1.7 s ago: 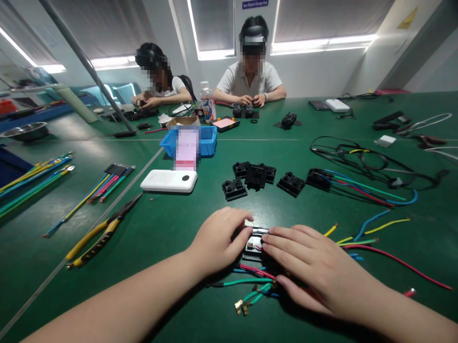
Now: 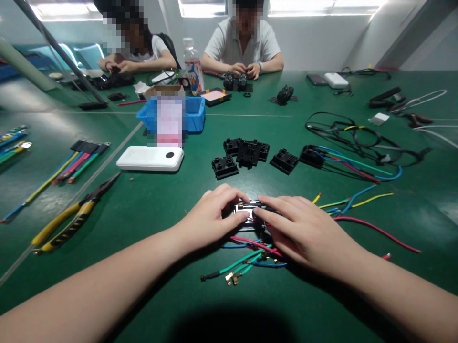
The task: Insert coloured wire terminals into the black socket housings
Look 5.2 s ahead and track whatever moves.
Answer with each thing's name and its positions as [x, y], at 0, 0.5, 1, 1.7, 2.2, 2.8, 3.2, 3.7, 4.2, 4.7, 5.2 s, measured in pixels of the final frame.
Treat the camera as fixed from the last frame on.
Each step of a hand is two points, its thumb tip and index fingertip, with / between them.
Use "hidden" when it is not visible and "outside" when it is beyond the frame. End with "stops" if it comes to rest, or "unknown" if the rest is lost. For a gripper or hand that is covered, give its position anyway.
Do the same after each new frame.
left hand: [248, 214]/[249, 205] [246, 204]/[245, 203] [244, 200]/[244, 204] [247, 209]/[248, 200] [246, 215]/[250, 212] [247, 216]/[253, 215] [246, 216]/[252, 212] [246, 217]/[242, 217] [248, 216]/[249, 205] [246, 214]/[248, 206] [243, 210]/[248, 206]
right hand: [273, 231]/[255, 213] [272, 235]/[253, 217] [270, 237]/[252, 219] [270, 235]/[252, 216] [280, 220]/[262, 211] [278, 218]/[260, 211] [280, 218]/[259, 212] [279, 220]/[259, 212] [275, 226]/[259, 219] [279, 225]/[263, 215] [280, 216]/[274, 213]

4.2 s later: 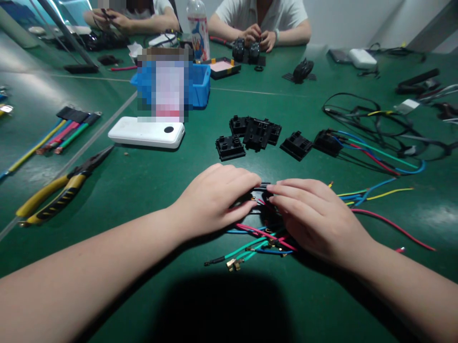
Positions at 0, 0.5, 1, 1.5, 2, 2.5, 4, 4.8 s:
left hand: [255, 201]/[257, 189] [254, 198]/[256, 191] [250, 194]/[256, 190] [249, 193]/[256, 189] [250, 197]/[262, 197] [249, 195]/[262, 188] [250, 191]/[251, 175] [252, 196]/[254, 178]
right hand: [285, 214]/[268, 204] [291, 213]/[274, 201] [291, 203]/[285, 200] [285, 207]/[282, 199] [284, 208]/[283, 206] [283, 207]/[282, 199] [281, 207]/[274, 193] [278, 212]/[273, 191]

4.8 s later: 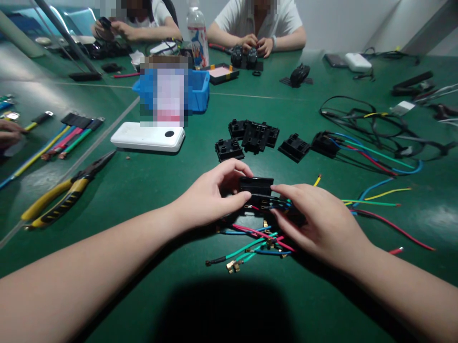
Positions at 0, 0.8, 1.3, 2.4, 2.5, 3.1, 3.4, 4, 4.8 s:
left hand: [250, 198]/[252, 180] [247, 203]/[261, 176] [251, 203]/[262, 172] [260, 207]/[265, 184] [259, 205]/[265, 184] [258, 213]/[267, 184] [260, 210]/[265, 181] [249, 214]/[266, 171] [243, 210]/[263, 174]

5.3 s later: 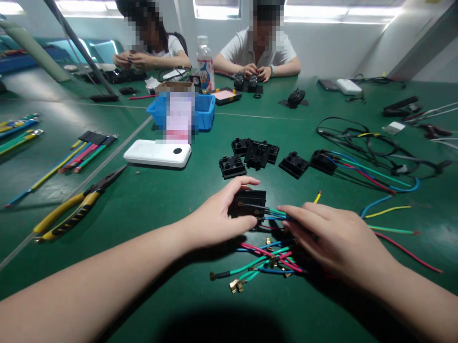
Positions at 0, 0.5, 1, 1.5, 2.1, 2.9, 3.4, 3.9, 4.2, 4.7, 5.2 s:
black socket housing with wires attached: [249, 206] [247, 206] [248, 207] [249, 205] [248, 206] [243, 199] [317, 164] [328, 155] stops
black socket housing: [232, 167] [232, 167] [232, 167] [232, 167] [232, 167] [232, 167] [232, 167] [232, 167] [232, 167] [239, 173] [244, 197]
yellow wire with terminal: [317, 198] [317, 198] [317, 198] [317, 198] [317, 198] [317, 198] [317, 198] [317, 198] [317, 198] [317, 198] [285, 203]
left hand: [251, 221]/[260, 184] [253, 221]/[260, 184] [253, 221]/[261, 189] [252, 219]/[260, 188] [248, 222]/[263, 192] [248, 212]/[254, 184] [248, 189]/[247, 176] [246, 192]/[248, 181] [243, 204]/[253, 198] [233, 191]/[239, 177] [244, 198]/[248, 183]
right hand: [291, 225]/[281, 212] [288, 228]/[280, 219] [287, 229]/[276, 218] [287, 230]/[276, 217] [287, 231]/[276, 216] [288, 222]/[282, 216] [355, 177]/[360, 190] [352, 171]/[356, 180] [339, 175]/[331, 167] [316, 201]/[297, 194] [306, 201]/[299, 198]

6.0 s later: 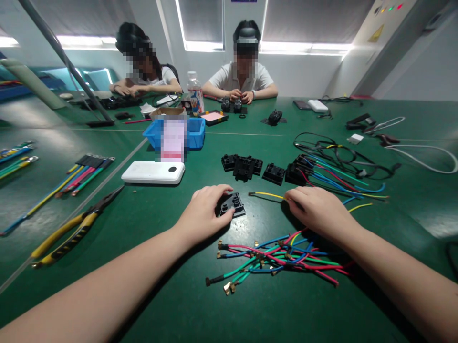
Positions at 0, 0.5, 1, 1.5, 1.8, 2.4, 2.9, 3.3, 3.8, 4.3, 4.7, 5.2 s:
black socket housing: [231, 205] [245, 221] [239, 206] [240, 206] [240, 207] [249, 219] [250, 217] stops
yellow wire with terminal: [272, 196] [274, 193] [277, 192] [279, 189] [277, 188] [278, 202] [282, 206] [282, 201] [280, 201] [280, 200] [286, 202] [286, 202]
left hand: [232, 210]/[234, 192] [243, 231]/[248, 211] [234, 212]/[235, 196] [234, 213]/[236, 197] [235, 213]/[237, 198] [240, 224]/[247, 209] [242, 224]/[244, 205] [235, 224]/[240, 224] [260, 281]/[249, 262] [253, 251]/[254, 249] [252, 237]/[252, 234] [245, 230]/[254, 224]
right hand: [290, 202]/[290, 204] [290, 200]/[281, 196] [291, 199]/[291, 199] [292, 197]/[299, 202] [292, 198]/[303, 205] [293, 202]/[303, 207] [294, 196]/[308, 206] [295, 196]/[306, 204] [295, 202]/[301, 204] [300, 200]/[299, 198] [288, 231]/[283, 230] [281, 233]/[280, 236]

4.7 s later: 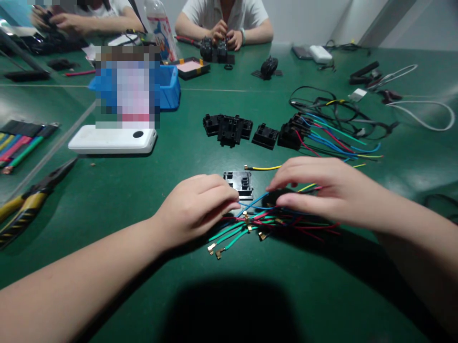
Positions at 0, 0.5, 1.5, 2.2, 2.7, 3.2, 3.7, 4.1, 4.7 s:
thin blue wire: hidden [247, 196] [239, 174] [240, 172] [238, 155] [239, 155] [240, 152] [243, 156] [249, 175]
red wire with terminal: hidden hidden [289, 210] [296, 204] [350, 195] [328, 194] [298, 233] [287, 232] hidden
left hand: [237, 206]/[237, 203] [229, 200]/[239, 192] [216, 174]/[218, 155] [215, 171]/[215, 160] [215, 161]/[212, 152] [217, 160]/[214, 153] [217, 159]/[213, 152] [221, 162]/[215, 154] [233, 174]/[226, 169]
right hand: [279, 197]/[273, 196] [270, 199]/[268, 203] [310, 208]/[306, 207] [319, 221]/[325, 230] [400, 193]/[373, 182] [362, 203]/[368, 205] [336, 239]/[326, 244] [304, 215]/[292, 202] [257, 185]/[253, 179]

